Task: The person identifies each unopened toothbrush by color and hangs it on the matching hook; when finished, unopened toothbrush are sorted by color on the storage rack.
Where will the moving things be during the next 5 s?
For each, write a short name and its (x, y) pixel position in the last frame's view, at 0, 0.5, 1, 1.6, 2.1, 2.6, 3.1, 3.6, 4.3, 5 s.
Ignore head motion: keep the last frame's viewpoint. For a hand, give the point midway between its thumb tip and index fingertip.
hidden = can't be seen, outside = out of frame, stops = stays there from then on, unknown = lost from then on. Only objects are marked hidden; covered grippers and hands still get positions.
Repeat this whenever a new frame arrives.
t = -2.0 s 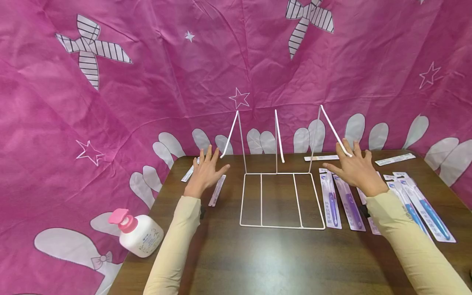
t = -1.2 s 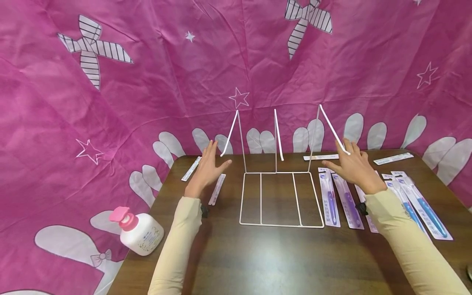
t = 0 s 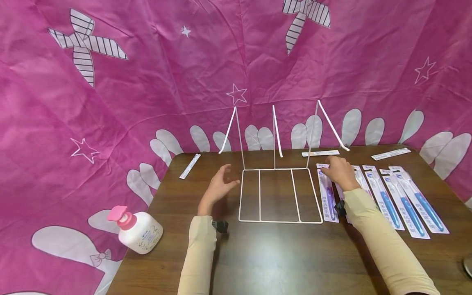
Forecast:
purple toothbrush pack: (327, 193) (326, 193) (328, 184) (340, 177) (343, 175) (350, 170) (366, 169) (354, 175) (291, 182) (280, 181)
left hand: (232, 174) (239, 188) (242, 192) stops
right hand: (323, 167) (324, 172) (326, 166) (343, 158) (349, 156) (359, 154) (380, 155) (374, 161) (298, 173) (284, 170)

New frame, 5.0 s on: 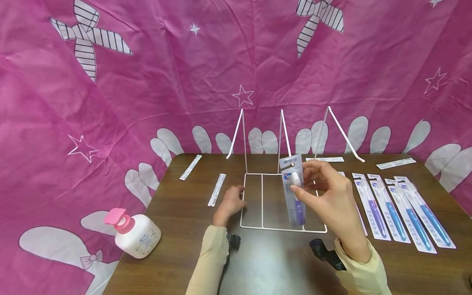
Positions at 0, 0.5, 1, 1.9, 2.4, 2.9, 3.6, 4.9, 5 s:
purple toothbrush pack: (294, 191) (289, 182) (287, 165) (284, 149) (284, 142) (282, 139) stops
right hand: (296, 178) (292, 171) (291, 154) (286, 137) (286, 130) (284, 126) (284, 127) (319, 170) (323, 171)

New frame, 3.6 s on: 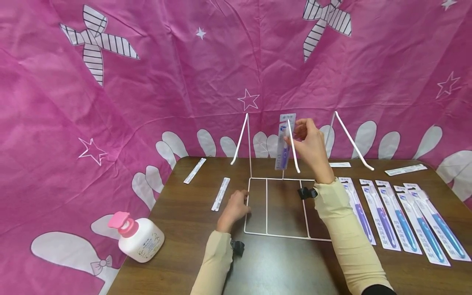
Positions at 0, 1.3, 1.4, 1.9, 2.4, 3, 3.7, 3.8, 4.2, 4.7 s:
purple toothbrush pack: (358, 211) (358, 211) (358, 211) (358, 211) (356, 207) (357, 204) (373, 189) (375, 187) (383, 180) (404, 180)
right hand: (290, 131) (326, 176) (329, 177) (352, 184) (353, 190) (353, 189) (371, 173) (373, 170) (385, 165) (400, 166)

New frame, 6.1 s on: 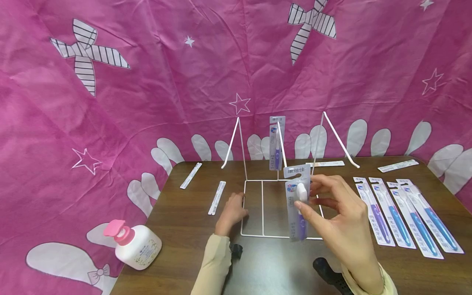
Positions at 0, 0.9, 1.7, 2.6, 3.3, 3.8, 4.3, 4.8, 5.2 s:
purple toothbrush pack: (298, 203) (289, 199) (283, 177) (282, 158) (280, 151) stops
right hand: (302, 193) (289, 186) (286, 169) (283, 149) (281, 139) (281, 137) (282, 138) (294, 154) (311, 169)

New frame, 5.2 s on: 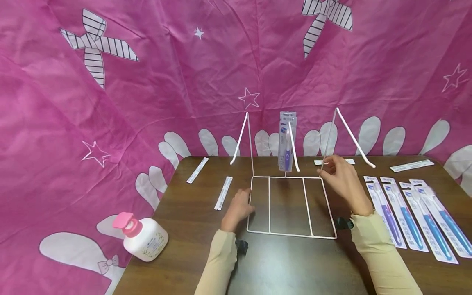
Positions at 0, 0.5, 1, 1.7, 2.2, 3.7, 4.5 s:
purple toothbrush pack: (386, 212) (386, 212) (386, 212) (383, 209) (384, 205) (380, 184) (394, 184)
right hand: (321, 167) (349, 176) (376, 186) (381, 189) (384, 186) (387, 160) (403, 165)

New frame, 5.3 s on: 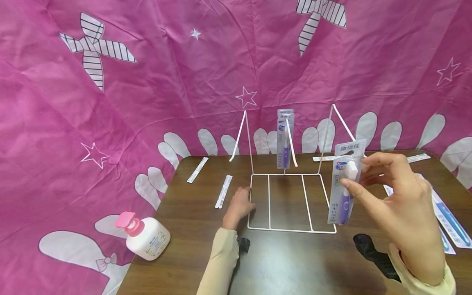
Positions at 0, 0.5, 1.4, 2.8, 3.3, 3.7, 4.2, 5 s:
purple toothbrush pack: (345, 183) (313, 194) (301, 188) (291, 160) (289, 150) (289, 149) stops
right hand: (356, 171) (312, 178) (298, 171) (292, 146) (291, 136) (291, 133) (290, 134) (293, 150)

